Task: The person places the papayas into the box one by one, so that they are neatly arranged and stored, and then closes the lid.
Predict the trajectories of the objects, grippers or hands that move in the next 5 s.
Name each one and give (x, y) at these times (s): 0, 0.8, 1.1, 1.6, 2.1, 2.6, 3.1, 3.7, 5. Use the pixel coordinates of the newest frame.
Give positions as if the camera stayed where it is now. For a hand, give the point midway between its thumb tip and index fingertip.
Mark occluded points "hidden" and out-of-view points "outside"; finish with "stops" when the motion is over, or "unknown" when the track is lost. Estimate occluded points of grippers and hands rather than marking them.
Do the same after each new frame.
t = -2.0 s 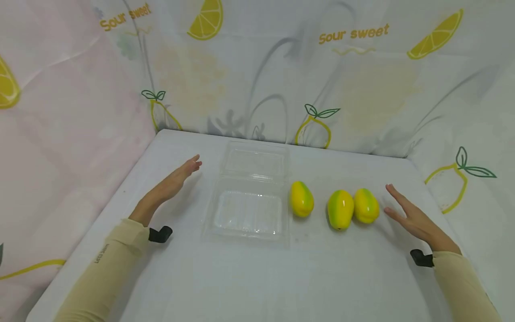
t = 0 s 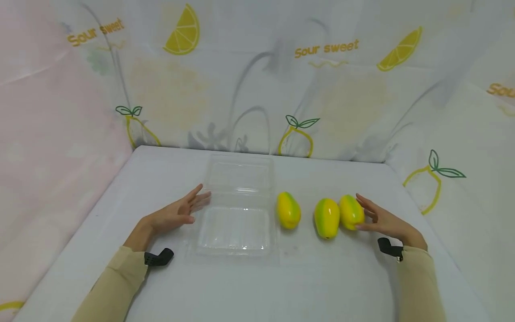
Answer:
yellow-green papaya: (351, 212) (351, 212) (351, 212) (355, 208) (356, 201) (349, 195) (325, 195) (277, 212) (259, 226)
right hand: (353, 211) (352, 208) (352, 208) (357, 204) (358, 197) (352, 193) (327, 195) (277, 213) (257, 229)

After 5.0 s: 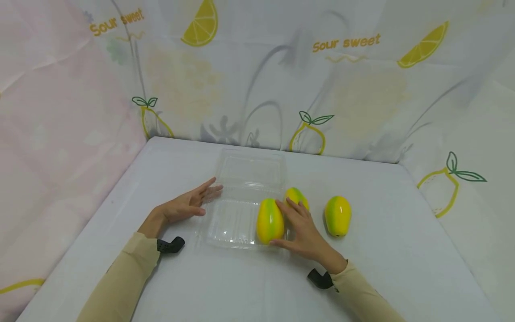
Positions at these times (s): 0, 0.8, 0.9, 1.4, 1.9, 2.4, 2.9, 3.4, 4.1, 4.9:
yellow-green papaya: (338, 216) (338, 216) (338, 216) (338, 216) (338, 216) (338, 216) (338, 216) (338, 216) (336, 209) (339, 201)
right hand: (269, 224) (270, 224) (270, 224) (270, 224) (270, 223) (290, 210) (334, 199) (335, 212) (334, 214) (338, 206)

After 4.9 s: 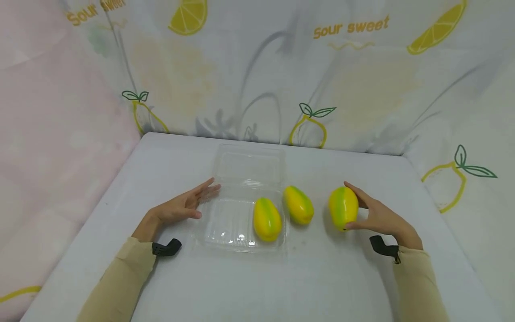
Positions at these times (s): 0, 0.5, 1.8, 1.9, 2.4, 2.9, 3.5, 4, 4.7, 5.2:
yellow-green papaya: (343, 208) (345, 204) (299, 200) (293, 200) (267, 204) (262, 207) (253, 212) (249, 216) (244, 219) (228, 213)
right hand: (340, 205) (342, 200) (298, 196) (292, 196) (266, 200) (259, 203) (252, 210) (245, 216) (240, 218) unknown

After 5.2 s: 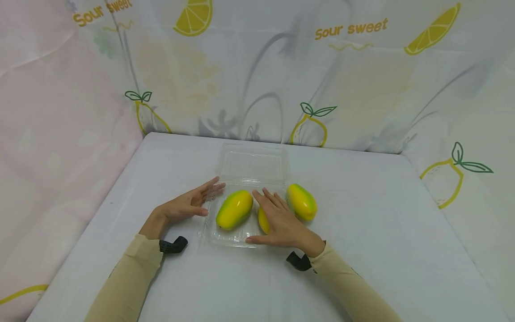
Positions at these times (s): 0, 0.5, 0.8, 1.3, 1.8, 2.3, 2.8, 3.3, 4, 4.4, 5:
yellow-green papaya: (302, 202) (302, 202) (302, 202) (302, 202) (302, 202) (302, 202) (310, 202) (318, 202) (335, 193) (336, 192) (323, 189)

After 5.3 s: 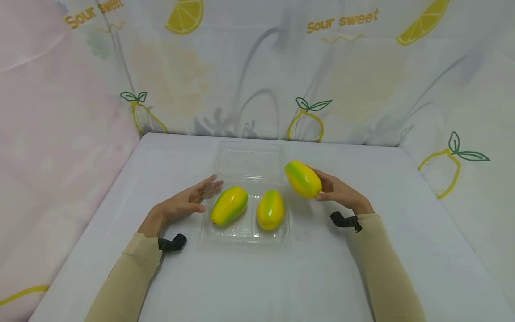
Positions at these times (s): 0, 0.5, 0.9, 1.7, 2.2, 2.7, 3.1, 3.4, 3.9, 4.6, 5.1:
yellow-green papaya: (303, 179) (287, 183) (275, 189) (259, 193) (246, 200) (242, 204) (241, 214) stops
right hand: (304, 182) (289, 186) (277, 193) (259, 194) (247, 201) (242, 202) (239, 203) (240, 205) (250, 204) (280, 188) (280, 190)

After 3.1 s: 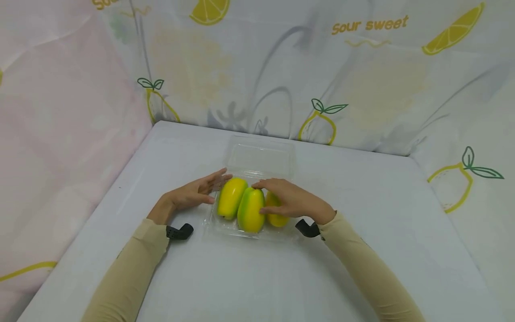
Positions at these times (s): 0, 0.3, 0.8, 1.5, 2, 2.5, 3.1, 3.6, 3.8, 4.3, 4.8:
right hand: (251, 200) (252, 202) (262, 201) (291, 187) stops

